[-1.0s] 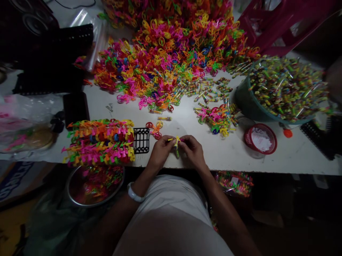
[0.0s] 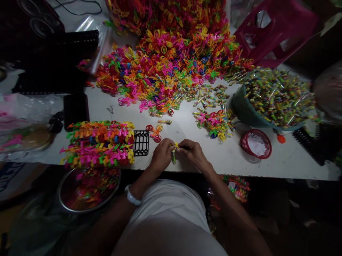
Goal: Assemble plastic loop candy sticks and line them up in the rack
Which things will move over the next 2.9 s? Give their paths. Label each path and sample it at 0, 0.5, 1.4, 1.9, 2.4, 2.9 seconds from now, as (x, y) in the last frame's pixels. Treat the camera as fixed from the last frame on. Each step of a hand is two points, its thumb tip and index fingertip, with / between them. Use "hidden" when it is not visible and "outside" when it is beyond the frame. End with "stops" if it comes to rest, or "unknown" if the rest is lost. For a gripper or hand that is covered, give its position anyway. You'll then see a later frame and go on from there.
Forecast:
yellow and pink plastic loop toy: (176, 146) (177, 146) (176, 147) (173, 136) (172, 140) hidden
orange plastic loop toy with red wheel: (156, 134) (156, 134) (156, 134) (156, 134) (161, 143) (163, 143)
green and yellow candy stick: (174, 156) (175, 149) (173, 151) (174, 132) (176, 142) hidden
left hand: (172, 146)/(174, 147) (172, 147)/(175, 148) (171, 148)/(172, 147) (166, 153)/(168, 143) (166, 152)/(169, 147) (166, 153)/(168, 147)
right hand: (177, 149)/(177, 149) (177, 148)/(178, 150) (179, 152)/(178, 151) (171, 146)/(173, 142) (180, 146)/(179, 143) (167, 127)/(164, 123)

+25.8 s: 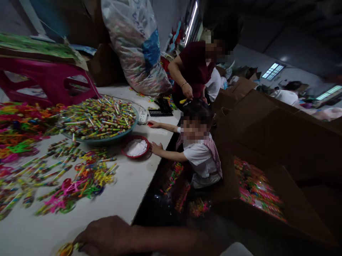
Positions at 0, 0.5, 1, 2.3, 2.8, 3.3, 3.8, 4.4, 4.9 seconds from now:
yellowish wrapped candy stick: (79, 246) (78, 245) (137, 159) outside outside outside outside outside hidden
right hand: (78, 255)/(74, 246) outside/(71, 251) (134, 162)/(134, 155) outside outside outside outside outside outside

